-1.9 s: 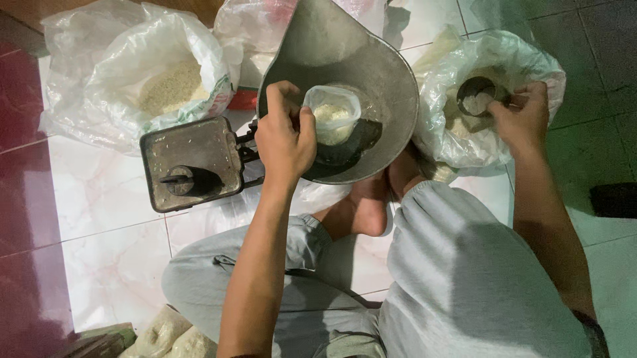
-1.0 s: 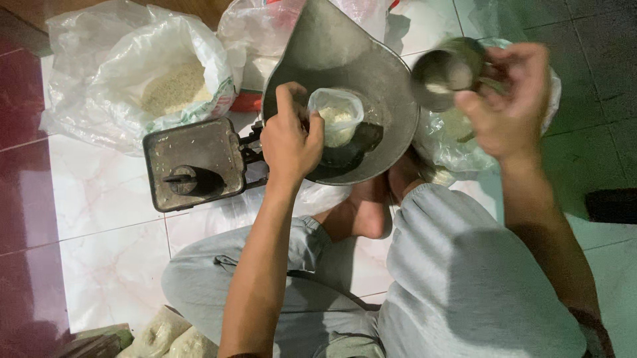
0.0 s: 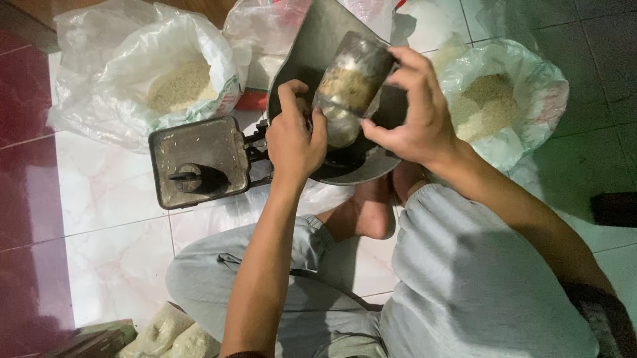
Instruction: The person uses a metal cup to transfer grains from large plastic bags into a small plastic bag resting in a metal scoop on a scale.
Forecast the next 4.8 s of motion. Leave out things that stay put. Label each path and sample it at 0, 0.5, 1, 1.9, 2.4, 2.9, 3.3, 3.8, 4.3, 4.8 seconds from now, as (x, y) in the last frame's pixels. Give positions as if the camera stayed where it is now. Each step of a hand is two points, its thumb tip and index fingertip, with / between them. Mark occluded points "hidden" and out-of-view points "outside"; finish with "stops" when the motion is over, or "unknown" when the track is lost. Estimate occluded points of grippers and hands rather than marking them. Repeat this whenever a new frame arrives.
metal cup: (354, 76) (518, 81) (477, 105) (479, 101) (494, 108) (453, 66) (344, 67) (365, 63) (520, 107) (481, 113)
small clear plastic bag of grains: (340, 127) (342, 114) (341, 113) (341, 112) (342, 114) (339, 114) (335, 125) (336, 118) (343, 116) (344, 115)
right hand: (364, 115)/(388, 78) (525, 100)/(557, 87) (470, 116)/(498, 97) (477, 105)/(506, 98) (505, 115)/(528, 101) (468, 83)/(509, 47) (360, 111)/(376, 65) (374, 110)/(401, 75) (506, 127)/(538, 122) (489, 98)/(496, 108)

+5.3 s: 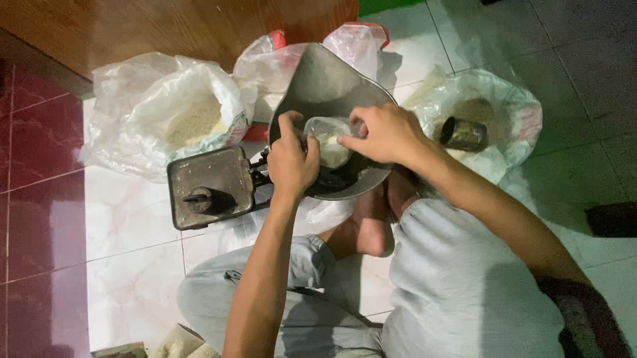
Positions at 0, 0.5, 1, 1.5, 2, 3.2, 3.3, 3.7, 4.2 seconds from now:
metal cup: (464, 134) (464, 134) (464, 134) (464, 134) (464, 134) (446, 134) (445, 135) (467, 128) (458, 95)
right hand: (342, 137)/(352, 125) (354, 126)/(360, 135) (356, 126)/(357, 115) (358, 117)/(356, 122) (430, 88)/(431, 89) (436, 132)/(460, 126) (439, 130)/(461, 124) (472, 124)/(491, 119) (471, 88)/(498, 76)

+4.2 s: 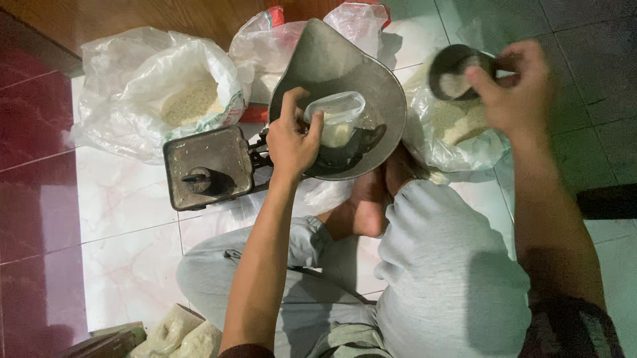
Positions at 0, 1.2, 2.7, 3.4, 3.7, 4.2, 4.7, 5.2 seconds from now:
metal cup: (462, 73) (332, 81) (459, 115) (588, 173) stops
small clear plastic bag of grains: (335, 119) (330, 132) (334, 118) (331, 121) (333, 120) (333, 120) (340, 131) (338, 127)
left hand: (317, 115)/(308, 98) (308, 115)/(298, 98) (311, 111)/(302, 100) (304, 105)/(291, 83) (300, 101)/(298, 84) (292, 104)/(285, 95) (290, 104)/(288, 93) (295, 115)/(286, 68)
right hand: (472, 68)/(500, 56) (341, 123)/(352, 74) (442, 109)/(468, 76) (351, 108)/(362, 112) (370, 89)/(375, 95) (377, 85)/(373, 69) (377, 98)/(379, 89) (377, 94)/(378, 82)

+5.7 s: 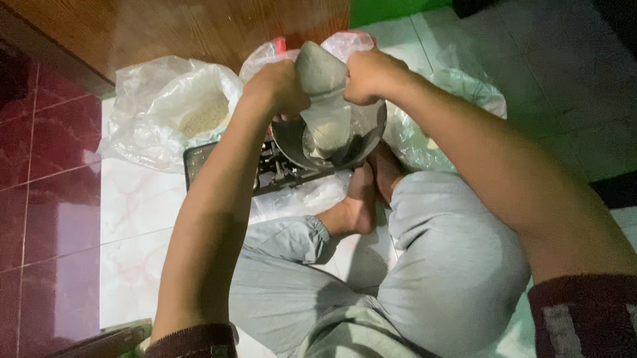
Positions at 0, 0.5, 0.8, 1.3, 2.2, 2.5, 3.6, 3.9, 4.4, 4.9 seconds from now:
small clear plastic bag of grains: (327, 121) (328, 122) (327, 122) (330, 113) (327, 113) (321, 117) (326, 111) (315, 111) (324, 101) (321, 111)
left hand: (289, 106)/(293, 116) (288, 108)/(291, 86) (289, 95)/(294, 88) (341, 148)/(305, 114) (339, 113)/(329, 111) (321, 110)/(312, 99) (310, 90)/(327, 87) (322, 110)/(320, 107) (346, 105)/(311, 59) (341, 114)/(334, 119)
right hand: (357, 92)/(353, 98) (350, 103)/(362, 87) (350, 101)/(363, 91) (350, 79)/(367, 76) (344, 91)/(348, 99) (303, 105)/(332, 111) (313, 66)/(328, 91) (300, 81)/(322, 88) (303, 59)/(329, 71) (310, 65)/(341, 71)

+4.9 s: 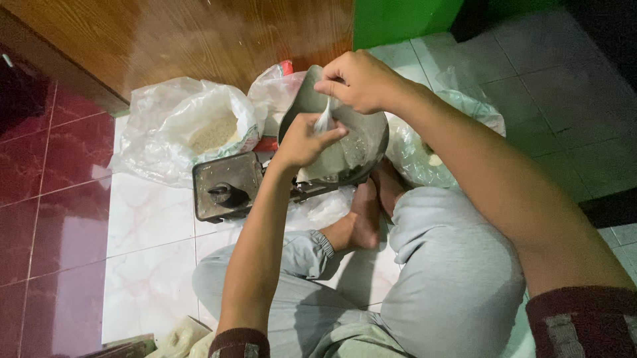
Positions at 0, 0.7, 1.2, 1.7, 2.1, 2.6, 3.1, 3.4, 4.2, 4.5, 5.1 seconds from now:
small clear plastic bag of grains: (326, 129) (328, 133) (341, 147) (342, 154) (340, 154) (329, 156) (326, 155) (326, 156) (333, 154) stops
left hand: (346, 132)/(339, 137) (321, 109)/(321, 107) (329, 133)/(333, 139) (328, 145)/(331, 144) (319, 149)/(328, 141) (314, 134)/(310, 146) (307, 142)/(311, 148) (307, 141)/(309, 147) (327, 137)/(327, 132) (326, 130)/(326, 130) (323, 127)/(321, 121)
right hand: (317, 87)/(346, 93) (330, 113)/(336, 118) (343, 128)/(344, 132) (344, 130)/(340, 139) (342, 131)/(335, 136) (326, 140)/(314, 135) (325, 137)/(314, 139) (323, 135)/(311, 136) (330, 131)/(325, 135) (332, 130)/(323, 131) (331, 133)/(330, 130)

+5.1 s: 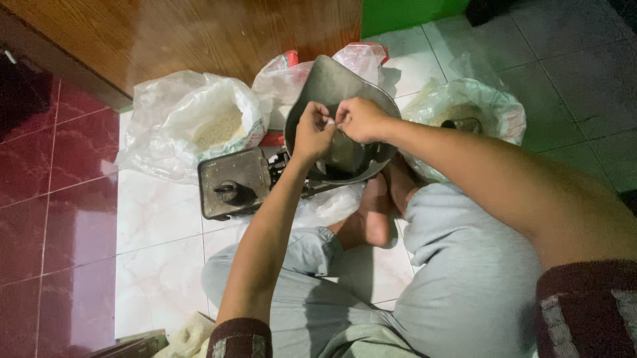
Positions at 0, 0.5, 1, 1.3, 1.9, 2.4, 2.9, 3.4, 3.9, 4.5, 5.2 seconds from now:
left hand: (331, 122)/(330, 115) (334, 123)/(324, 115) (327, 118)/(313, 116) (325, 121)/(320, 124) (330, 130)/(334, 128) (332, 133)/(335, 129) (333, 131)/(332, 132) (328, 128)/(327, 117) (332, 129)/(316, 115) (329, 124)/(326, 121) (339, 133)/(343, 133)
right hand: (339, 127)/(339, 124) (349, 128)/(352, 136) (346, 121)/(349, 128) (339, 124)/(347, 130) (340, 137)/(339, 133) (339, 130)/(338, 131) (334, 136)/(333, 135) (338, 140)/(336, 131) (337, 136)/(337, 131) (339, 124)/(340, 123) (348, 128)/(343, 128)

